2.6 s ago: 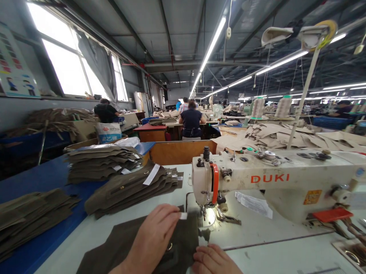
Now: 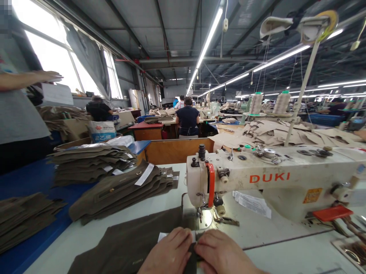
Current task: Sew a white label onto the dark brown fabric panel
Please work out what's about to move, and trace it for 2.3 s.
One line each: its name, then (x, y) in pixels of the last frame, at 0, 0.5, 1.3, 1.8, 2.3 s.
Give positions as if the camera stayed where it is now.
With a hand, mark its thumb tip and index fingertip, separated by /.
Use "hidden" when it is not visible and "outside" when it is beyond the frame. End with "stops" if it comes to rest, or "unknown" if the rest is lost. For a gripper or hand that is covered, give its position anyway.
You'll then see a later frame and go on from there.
dark brown fabric panel: (134, 244) (136, 242) (146, 232) (147, 227) (148, 225)
white label: (172, 238) (173, 236) (181, 227) (182, 225) (182, 224)
left hand: (180, 251)/(194, 241) (183, 256)/(194, 236) (192, 246)/(200, 227) (195, 242)/(202, 225) (196, 242)/(203, 224)
right hand: (194, 264)/(194, 257) (200, 243)/(195, 240) (207, 234)/(201, 234) (205, 231)/(203, 232) (204, 234)/(202, 231)

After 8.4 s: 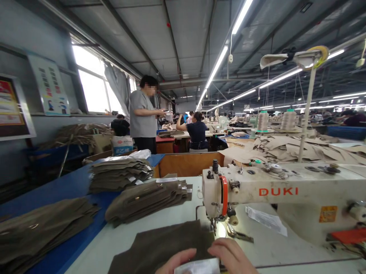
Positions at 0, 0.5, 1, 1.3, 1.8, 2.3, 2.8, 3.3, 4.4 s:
dark brown fabric panel: hidden (161, 257) (161, 255) (161, 252) (161, 250) (160, 248) (161, 246) (161, 247) (168, 239)
white label: hidden outside (193, 259) (193, 248) (199, 246) (198, 245) (197, 244) (197, 246) (197, 230)

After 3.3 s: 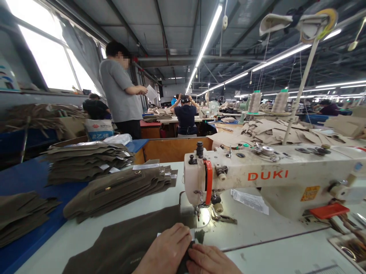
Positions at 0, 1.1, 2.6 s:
dark brown fabric panel: (134, 241) (143, 232) (144, 227)
white label: (177, 235) (178, 218) (180, 220)
left hand: (177, 243)/(192, 243) (190, 233)/(198, 218) (192, 238)/(200, 220)
right hand: (190, 269)/(187, 264) (204, 229)/(198, 228) (205, 229)/(200, 231)

